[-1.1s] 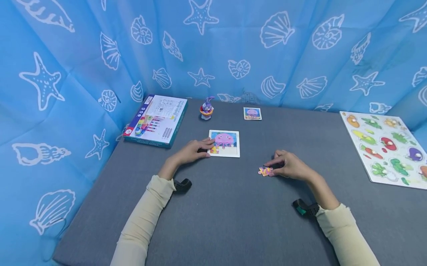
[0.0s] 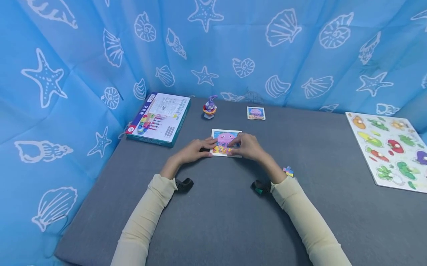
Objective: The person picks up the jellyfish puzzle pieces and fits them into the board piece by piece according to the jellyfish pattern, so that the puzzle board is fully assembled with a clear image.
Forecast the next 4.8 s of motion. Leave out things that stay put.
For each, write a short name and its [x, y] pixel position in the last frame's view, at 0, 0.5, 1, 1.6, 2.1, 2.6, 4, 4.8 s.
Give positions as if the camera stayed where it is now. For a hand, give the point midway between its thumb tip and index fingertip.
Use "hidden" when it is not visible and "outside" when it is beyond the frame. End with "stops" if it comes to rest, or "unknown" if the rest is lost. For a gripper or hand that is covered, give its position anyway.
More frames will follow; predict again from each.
blue, purple and yellow jigsaw piece: [288, 171] [288, 171] [288, 171] [288, 171] [288, 171] [286, 170] [241, 149] [236, 150]
right hand: [232, 150] [228, 151] [228, 151] [239, 150] [284, 161] [292, 171] [248, 151] [238, 150]

